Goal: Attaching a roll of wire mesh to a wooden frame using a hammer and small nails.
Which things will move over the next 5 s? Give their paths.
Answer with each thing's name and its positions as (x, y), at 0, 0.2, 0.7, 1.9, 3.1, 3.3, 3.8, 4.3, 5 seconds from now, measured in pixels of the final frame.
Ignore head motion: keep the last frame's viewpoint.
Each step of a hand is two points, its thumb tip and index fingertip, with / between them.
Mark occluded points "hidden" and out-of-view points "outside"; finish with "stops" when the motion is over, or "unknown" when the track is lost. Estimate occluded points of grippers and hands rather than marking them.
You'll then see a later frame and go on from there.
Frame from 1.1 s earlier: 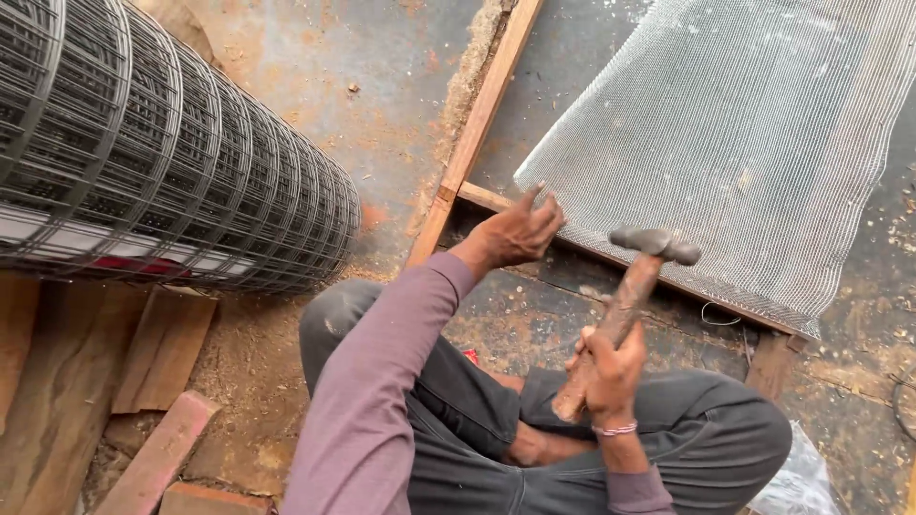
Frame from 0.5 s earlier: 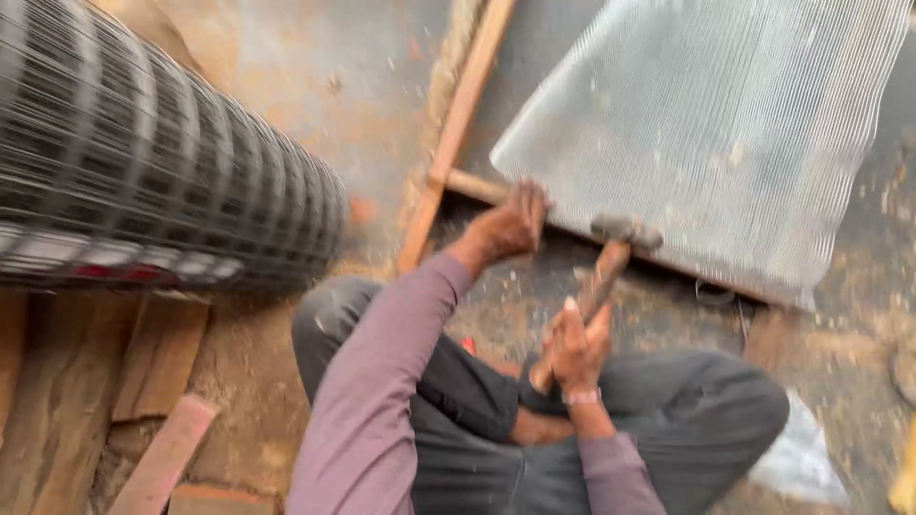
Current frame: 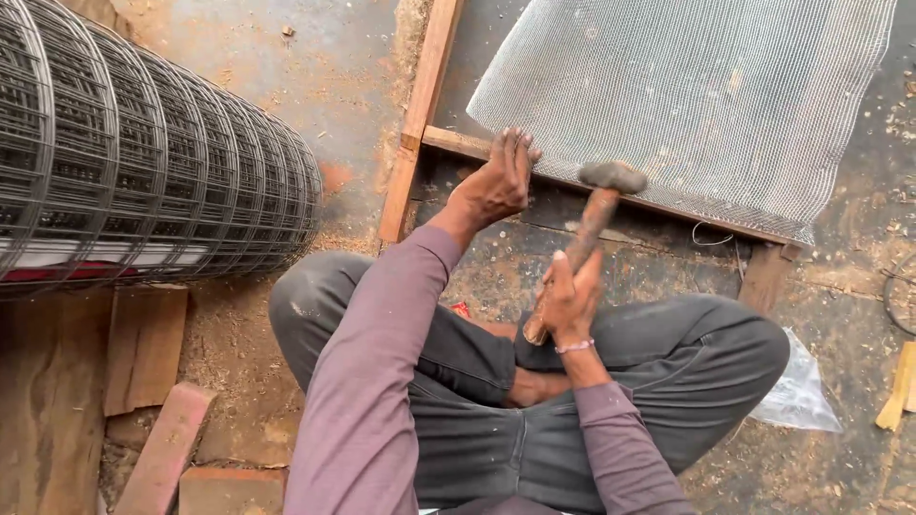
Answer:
wooden-handled hammer: (584, 240) (601, 240) (634, 238) (627, 222) (582, 235) (584, 230) (569, 279) (569, 312) (569, 312)
fine silver wire mesh sheet: (687, 107) (682, 107) (685, 106) (677, 102) (667, 114) (654, 110) (653, 125) (638, 95) (634, 90)
left hand: (529, 181)/(535, 145) (524, 174)/(535, 144) (523, 173)/(535, 142) (523, 168)/(531, 139) (515, 171)/(527, 144) (515, 172)/(527, 144) (517, 167)/(539, 145) (498, 160)/(518, 144) (476, 159)/(503, 148)
right hand: (565, 255)/(577, 240) (569, 258)/(578, 248) (579, 263)/(600, 248) (579, 247)/(610, 231) (565, 260)/(594, 241) (558, 256)/(589, 233) (565, 313)/(591, 276) (753, 397)/(760, 392) (762, 405)/(767, 407)

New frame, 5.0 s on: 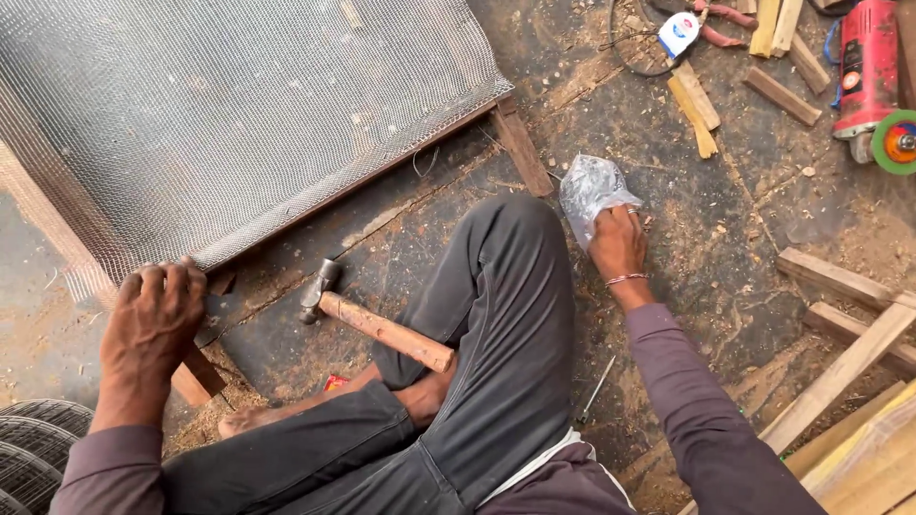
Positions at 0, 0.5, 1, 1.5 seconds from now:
fine silver wire mesh sheet: (236, 107) (250, 78) (261, 138) (274, 156)
small nail: hidden hidden (671, 201) (364, 213)
left hand: (171, 293)/(185, 260) (184, 299)/(190, 266) (177, 326)/(180, 310) (182, 309)/(173, 285)
right hand: (594, 224)/(599, 222) (609, 213)/(618, 207) (643, 182)/(635, 179) (332, 215)/(323, 193)

